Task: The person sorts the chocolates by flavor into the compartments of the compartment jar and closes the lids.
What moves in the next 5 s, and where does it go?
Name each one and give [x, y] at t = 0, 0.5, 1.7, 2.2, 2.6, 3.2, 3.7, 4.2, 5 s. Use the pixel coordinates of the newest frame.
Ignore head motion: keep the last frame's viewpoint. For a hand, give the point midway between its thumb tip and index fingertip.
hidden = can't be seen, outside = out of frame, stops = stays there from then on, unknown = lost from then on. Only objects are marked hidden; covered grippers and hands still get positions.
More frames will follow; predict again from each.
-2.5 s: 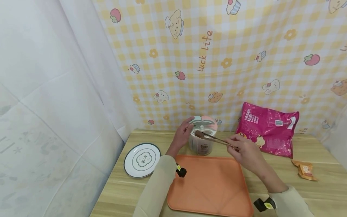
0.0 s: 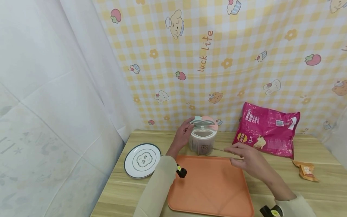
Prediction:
metal tongs: [231, 154] [238, 173] [241, 176] [237, 177] stops
pale blue jar compartment lid: [203, 124] [203, 124] [203, 124] [203, 124] [203, 124] [203, 123] [203, 125] [203, 132] [203, 132]
left hand: [192, 129] [193, 128] [193, 128] [193, 129] [192, 129] [191, 119] [191, 121] [195, 129] [194, 130]
right hand: [227, 156] [237, 175] [242, 174] [226, 141] [217, 122] [211, 121] [210, 125] [209, 131] [210, 132]

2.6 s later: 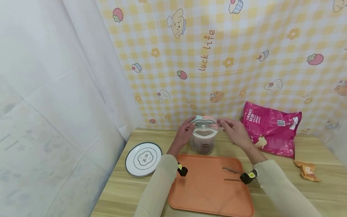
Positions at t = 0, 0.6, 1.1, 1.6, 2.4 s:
pale blue jar compartment lid: [204, 122] [204, 122] [204, 124] [203, 131] [204, 132]
left hand: [193, 128] [192, 118] [192, 121] [195, 128] [195, 129]
right hand: [218, 121] [212, 121] [211, 125] [210, 130] [211, 132]

